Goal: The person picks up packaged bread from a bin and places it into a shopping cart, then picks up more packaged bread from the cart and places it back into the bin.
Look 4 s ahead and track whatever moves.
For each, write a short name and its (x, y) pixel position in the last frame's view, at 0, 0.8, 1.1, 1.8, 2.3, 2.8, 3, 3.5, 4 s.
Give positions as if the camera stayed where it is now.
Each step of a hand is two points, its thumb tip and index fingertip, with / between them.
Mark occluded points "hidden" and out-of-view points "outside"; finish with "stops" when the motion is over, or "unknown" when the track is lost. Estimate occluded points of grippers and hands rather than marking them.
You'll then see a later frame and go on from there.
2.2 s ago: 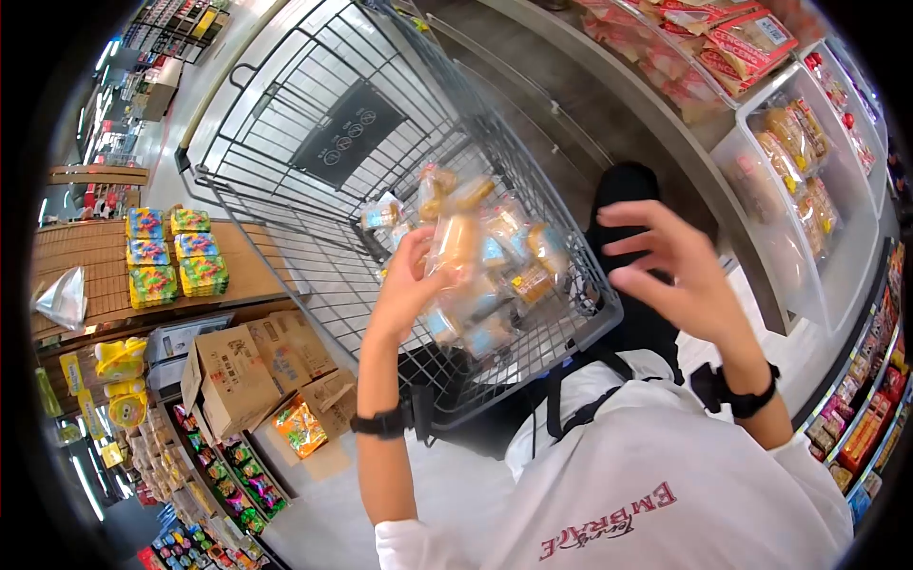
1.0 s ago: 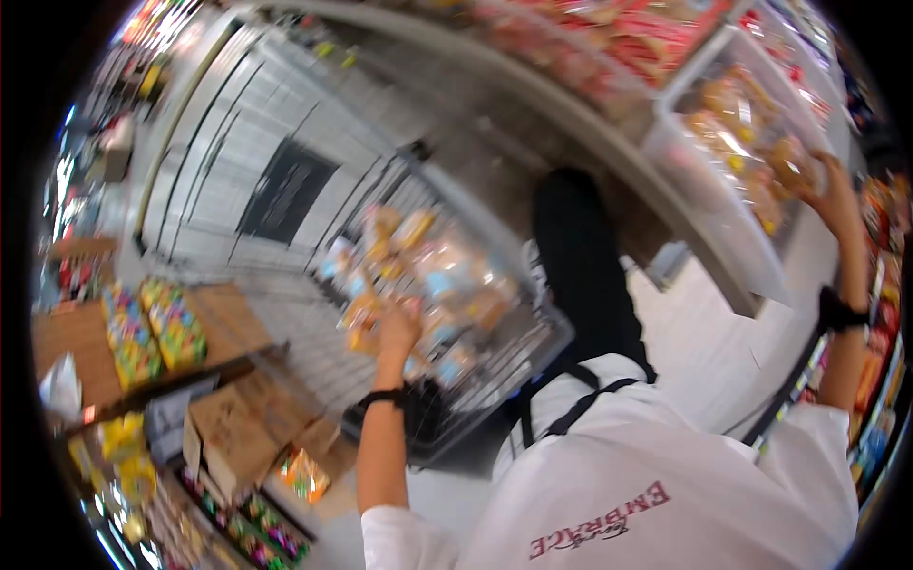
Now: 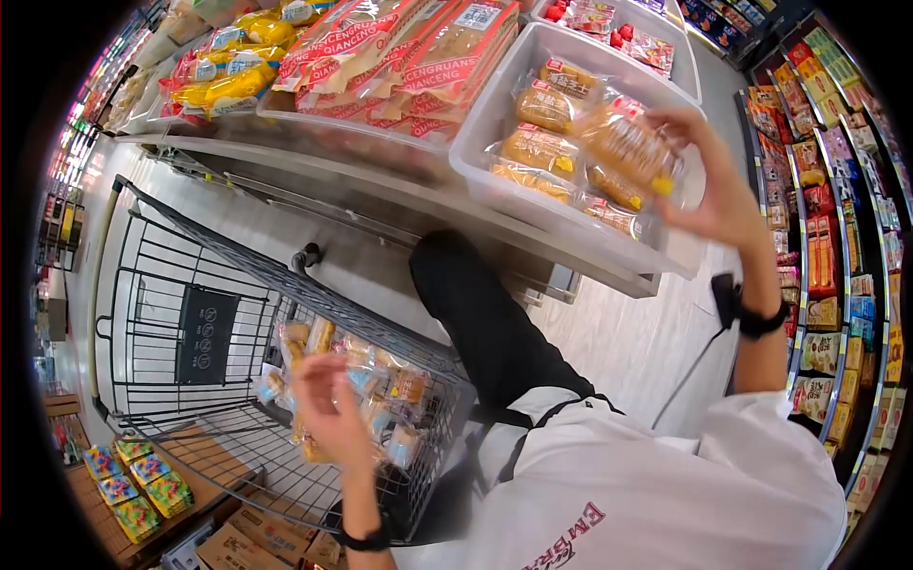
wrapped bread roll: hidden hidden (357, 342) (354, 369) (449, 333) (483, 306) (512, 311) (641, 151) (632, 182)
wrapped bread roll: hidden hidden hidden (329, 419) (400, 431) (493, 412) (545, 423) (553, 381) (531, 333)
left hand: (348, 374)/(335, 356) (362, 363)/(330, 357) (379, 338)/(329, 341) (375, 409)/(306, 371) (386, 444)/(391, 379) (522, 430)/(486, 363) (569, 434)/(532, 358) (579, 415)/(534, 337) (519, 356)/(480, 292)
right hand: (668, 191)/(656, 115) (657, 187)/(653, 175) (581, 261)/(577, 252) (371, 421)/(340, 352) (443, 417)/(414, 309) (563, 257)/(558, 231) (597, 240)/(570, 224) (653, 183)/(666, 95) (652, 212)/(651, 162)

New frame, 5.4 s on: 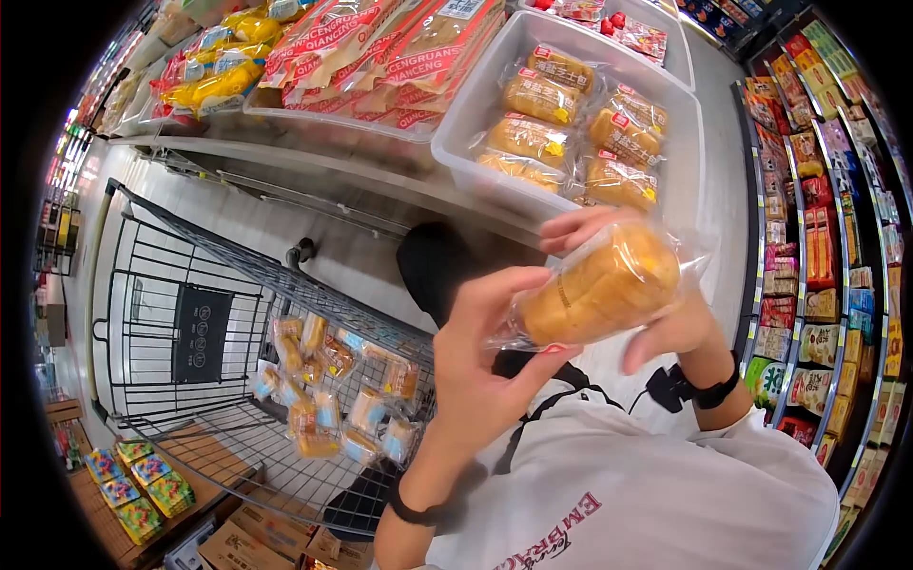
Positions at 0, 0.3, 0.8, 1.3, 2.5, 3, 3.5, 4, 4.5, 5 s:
wrapped bread roll: (599, 282) (631, 321) (627, 178) (618, 178) (606, 215) stops
wrapped bread roll: hidden hidden hidden hidden (369, 339) (497, 244) (556, 57) (526, 68) stops
wrapped bread roll: hidden hidden hidden (409, 373) (363, 404) (425, 388) (419, 359) (454, 307) (533, 83) (535, 94)
left hand: (574, 352)/(528, 259) (580, 367)/(572, 283) (354, 400)/(335, 377) (406, 343)/(389, 339) (343, 400)/(314, 351) (389, 367)/(366, 328) (336, 390)/(334, 337) (391, 371)/(333, 313) (269, 370)/(258, 360) (326, 341)/(302, 321)
right hand: (628, 364)/(594, 209) (643, 339)/(633, 258) (647, 202)/(647, 162) (658, 218)/(652, 202) (391, 339)/(378, 309) (538, 252)/(543, 144) (584, 58)/(588, 36) (461, 383)/(440, 289) (539, 92)/(530, 55) (531, 182)/(507, 153)

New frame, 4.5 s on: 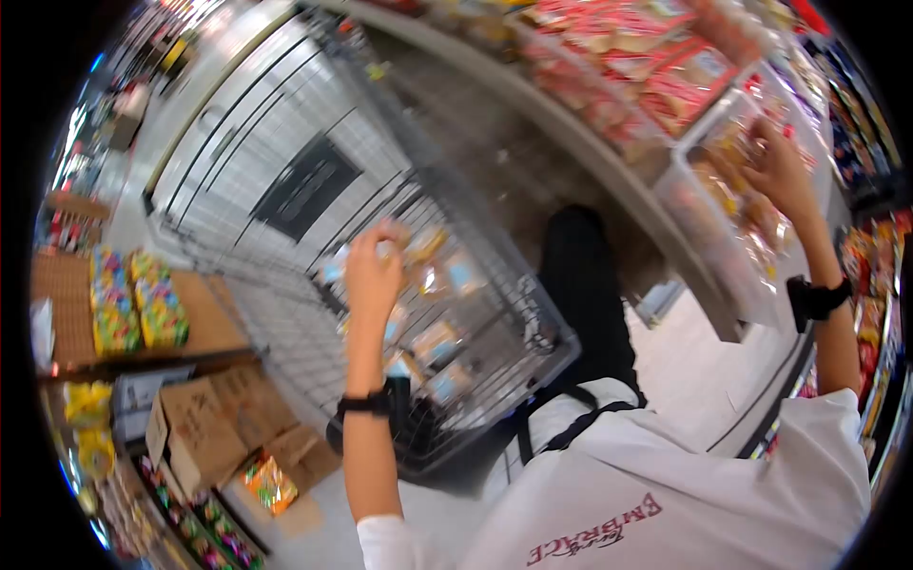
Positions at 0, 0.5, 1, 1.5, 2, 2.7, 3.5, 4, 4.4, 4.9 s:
wrapped bread roll: hidden hidden hidden (434, 249) (438, 289) (693, 221) (725, 179) (733, 182) (744, 185) hidden
wrapped bread roll: hidden hidden hidden hidden (360, 290) (409, 280) (524, 294) (583, 293) (661, 220) (731, 181)
wrapped bread roll: hidden hidden hidden hidden (404, 344) (452, 358) (544, 385) (570, 388) (604, 367) (581, 332)
left hand: (395, 248)/(389, 233) (435, 259)/(421, 229) (443, 283)/(434, 236) (431, 278)/(436, 241) (377, 341)/(372, 304) (408, 359)/(441, 299) (506, 373)/(510, 302) (544, 368)/(565, 298) (595, 356)/(586, 258) (572, 325)/(576, 255)
right hand: (746, 160)/(751, 132) (740, 216)/(735, 189) (619, 305)/(618, 287) (507, 349)/(500, 339) (475, 334)/(473, 277) (712, 240)/(737, 188) (752, 187)/(769, 183) (701, 241)/(709, 176) (708, 245)/(719, 185) (727, 177)/(746, 140)

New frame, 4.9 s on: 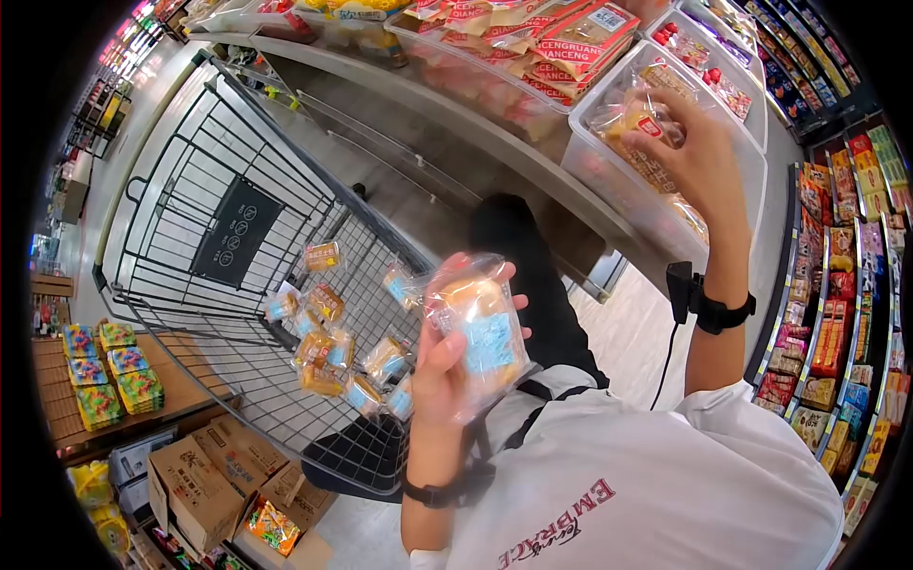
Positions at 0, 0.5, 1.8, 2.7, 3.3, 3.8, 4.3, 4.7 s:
wrapped bread roll: (642, 135) (620, 141) (639, 143) stops
wrapped bread roll: (478, 335) (472, 318) (750, 151) hidden hidden hidden hidden hidden
wrapped bread roll: hidden hidden hidden hidden hidden (382, 376) (361, 368) (355, 379)
left hand: (457, 332)/(466, 253) (428, 312)/(458, 247) (344, 253)/(334, 240) (390, 358)/(372, 330) (423, 410)/(417, 383) (391, 388)/(384, 370) (370, 363)/(360, 354) (358, 366)/(358, 365)
right hand: (631, 131)/(649, 87) (599, 130)/(613, 92) (754, 172)/(763, 132) (600, 297)/(589, 279) (445, 368)/(432, 359) (404, 332)/(396, 316) (414, 320)/(417, 291) (407, 316)/(416, 293)

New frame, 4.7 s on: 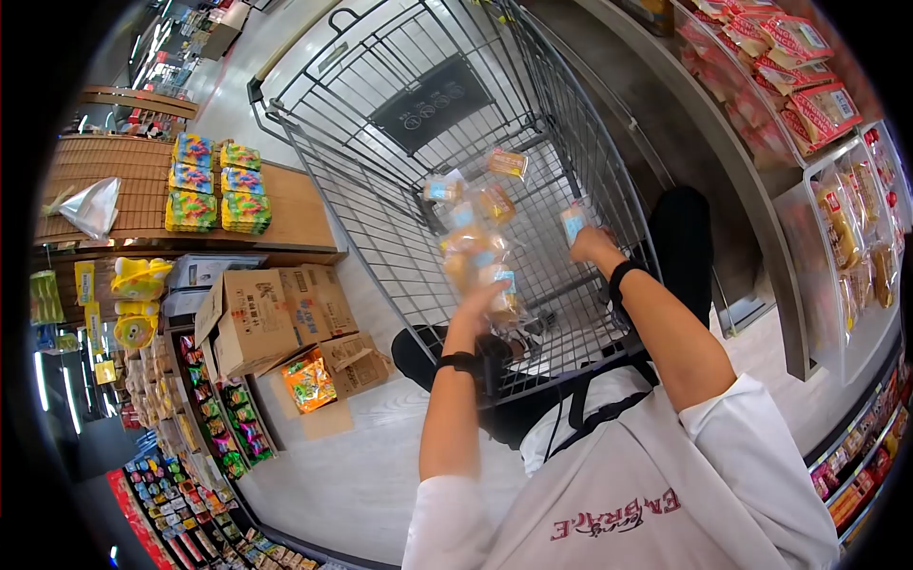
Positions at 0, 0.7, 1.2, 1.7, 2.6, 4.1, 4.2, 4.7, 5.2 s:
wrapped bread roll: (576, 224) (561, 232) (549, 211) (669, 227) (893, 299) (789, 292) (825, 328) hidden (859, 309)
wrapped bread roll: (498, 288) (515, 277) (532, 274) (550, 271) (540, 273) (651, 295) (670, 299) (699, 320) (709, 315)
wrapped bread roll: (464, 268) (470, 272) hidden hidden hidden (594, 275) (617, 280) (659, 299) (662, 295)
left hand: (509, 277)/(505, 277) (520, 263)/(521, 265) (526, 258)/(532, 258) (551, 264)/(542, 256) (542, 261)/(524, 263) (605, 282)/(616, 232) (630, 290)/(639, 236) (669, 315)/(672, 253) (675, 310)/(680, 254)
right hand: (572, 255)/(586, 239) (556, 236)/(557, 230) (548, 213)/(555, 204) (707, 186)/(662, 184) unknown

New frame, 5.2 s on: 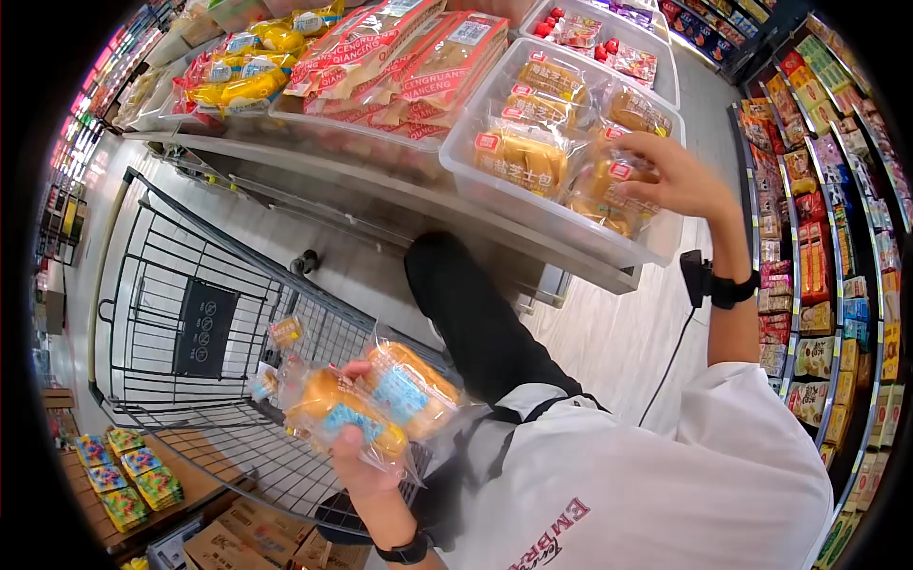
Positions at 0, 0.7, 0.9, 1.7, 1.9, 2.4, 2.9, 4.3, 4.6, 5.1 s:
wrapped bread roll: (411, 388) (426, 381) (426, 373) (461, 341) (512, 354) (630, 206) (613, 202) (613, 202) (613, 202) hidden
wrapped bread roll: (347, 416) (364, 410) (364, 402) (383, 404) (426, 409) (423, 333) (468, 309) (577, 39) (573, 70) (417, 120)
left hand: (349, 428)/(356, 361) (368, 425)/(356, 348) (356, 420)/(361, 342) (394, 432)/(402, 332) (449, 434)/(446, 341) (438, 370)/(413, 310) (488, 338)/(426, 288) (238, 334)/(242, 331) (306, 393)/(296, 392) (324, 412)/(294, 404)
right hand: (625, 180)/(611, 139) (643, 141)/(642, 123) (649, 157)/(646, 140) (505, 350)/(488, 313) (539, 382)/(509, 258) (644, 222)/(655, 180) (607, 301)/(608, 182) (623, 35)/(622, 31) (603, 65)/(609, 46) (490, 268)/(481, 240)

